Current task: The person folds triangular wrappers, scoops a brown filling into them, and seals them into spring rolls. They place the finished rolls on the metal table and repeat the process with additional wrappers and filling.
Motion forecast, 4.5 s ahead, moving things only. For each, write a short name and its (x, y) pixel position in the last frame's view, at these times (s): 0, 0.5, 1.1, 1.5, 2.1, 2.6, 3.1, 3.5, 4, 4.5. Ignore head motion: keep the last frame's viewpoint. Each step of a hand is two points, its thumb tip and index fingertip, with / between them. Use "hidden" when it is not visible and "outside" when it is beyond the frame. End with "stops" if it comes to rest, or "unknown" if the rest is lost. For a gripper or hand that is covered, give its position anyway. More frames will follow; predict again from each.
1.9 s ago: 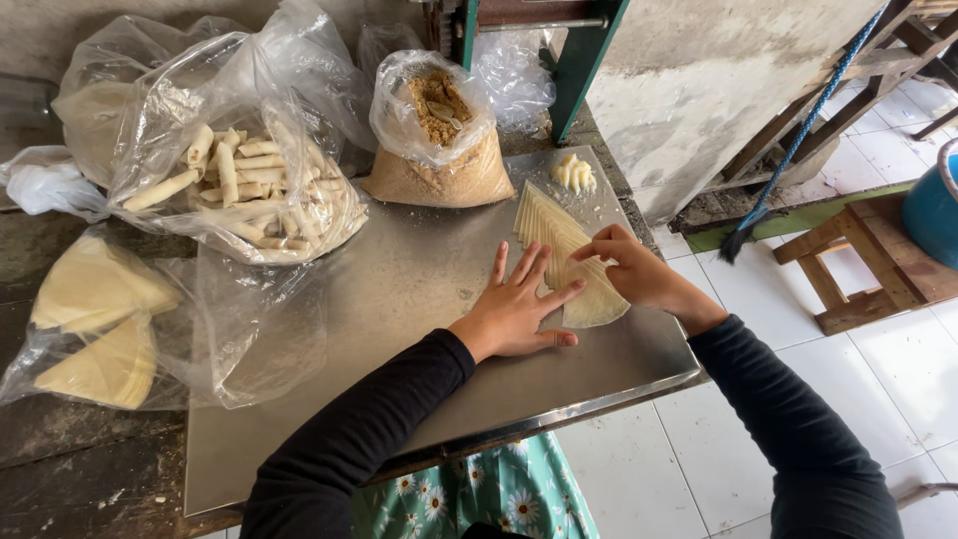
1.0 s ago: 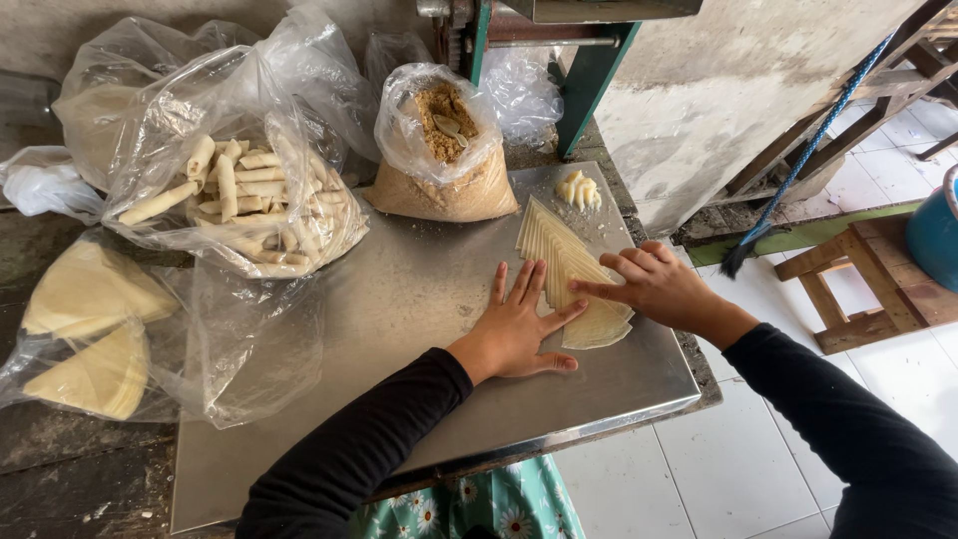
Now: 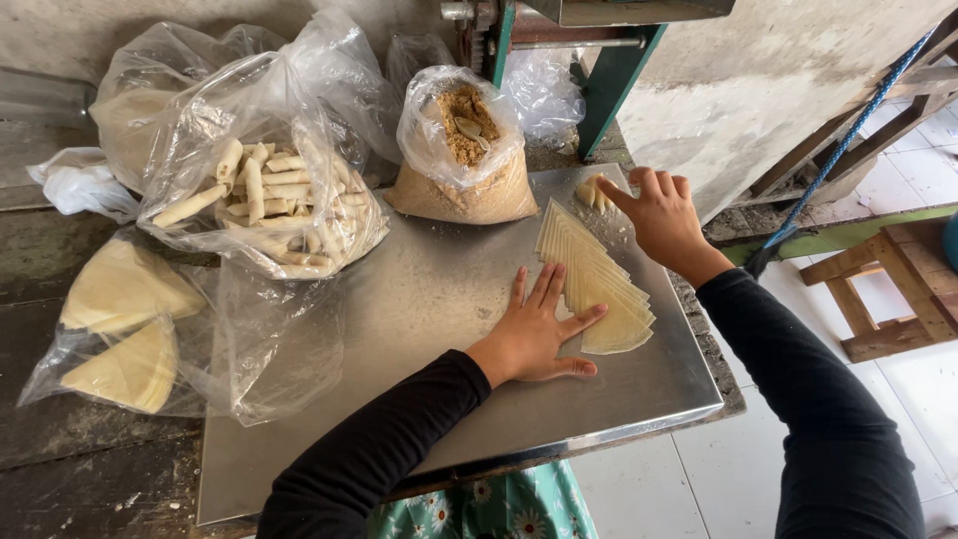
right hand: (648, 206)/(599, 181) (638, 226)/(602, 209) (633, 252)/(579, 249) (640, 245)/(584, 245) (605, 226)/(559, 231) (585, 202)/(548, 194) (589, 218)/(551, 202) (593, 204)/(555, 192) (593, 205)/(562, 186) (610, 223)/(556, 203)

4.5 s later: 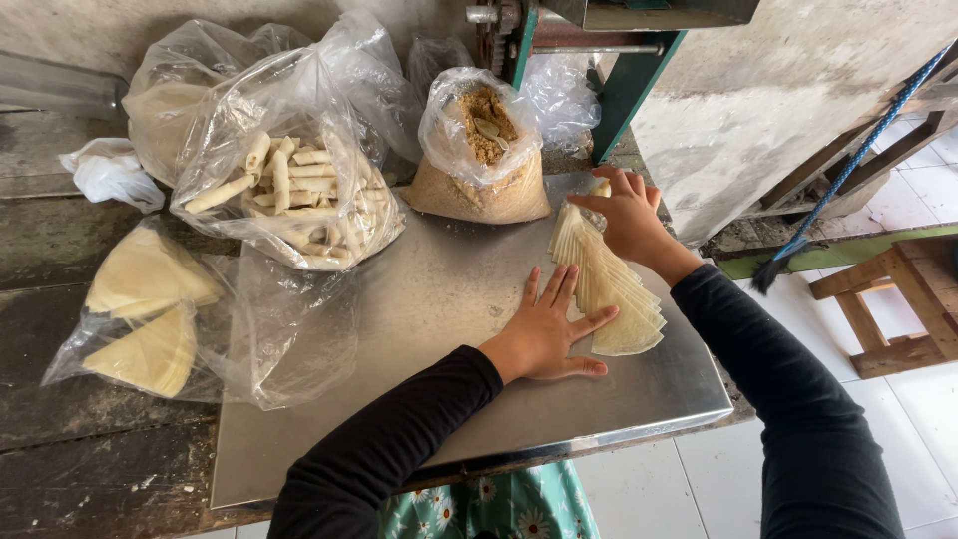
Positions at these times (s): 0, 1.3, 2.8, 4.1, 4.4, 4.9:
small spoon: (488, 130) (488, 130) (488, 130) (488, 130) (488, 130) (485, 110)
triangular spring roll wrapper: (626, 329) (626, 329) (621, 314) (492, 307) stops
left hand: (605, 374)/(617, 309) (602, 340)/(602, 312) (604, 346)/(610, 328) (466, 313)/(446, 307) (466, 322)/(447, 314) (465, 316)/(454, 313)
right hand: (620, 224)/(567, 204) (677, 307)/(634, 279) (642, 289)/(641, 283) (511, 177)/(516, 141) (492, 121)/(495, 114) (484, 72)/(498, 76)

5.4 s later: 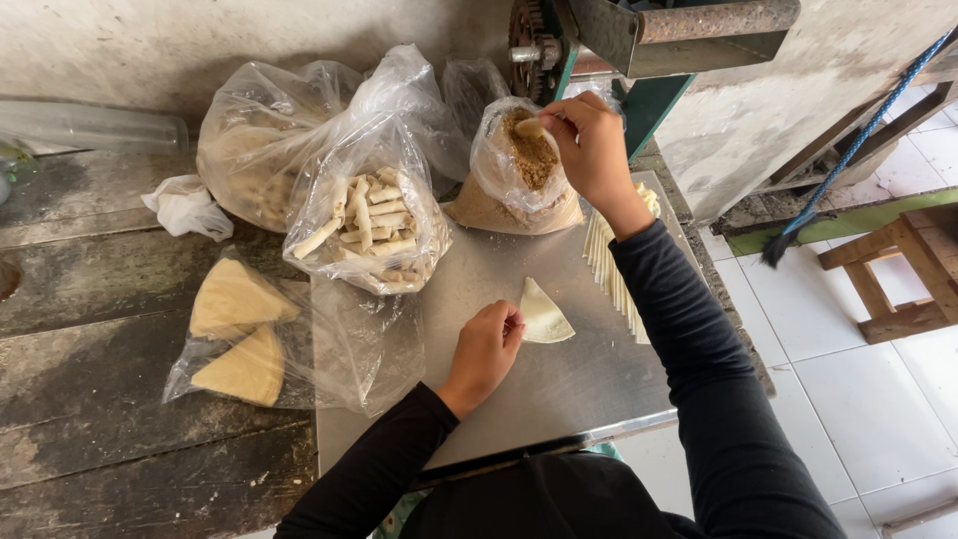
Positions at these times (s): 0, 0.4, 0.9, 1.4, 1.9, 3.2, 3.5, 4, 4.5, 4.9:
small spoon: (533, 126) (548, 138) (560, 133) (583, 255) (550, 322) (575, 330) (586, 296) (532, 156) stops
right hand: (543, 119)/(546, 115) (560, 116)/(559, 121) (609, 108)/(595, 119) (635, 237)/(620, 240) (584, 329)/(577, 323) (605, 351)/(600, 344) (627, 320)/(616, 311) (569, 239)/(593, 193) (573, 339)/(581, 333) (562, 329)/(567, 324)

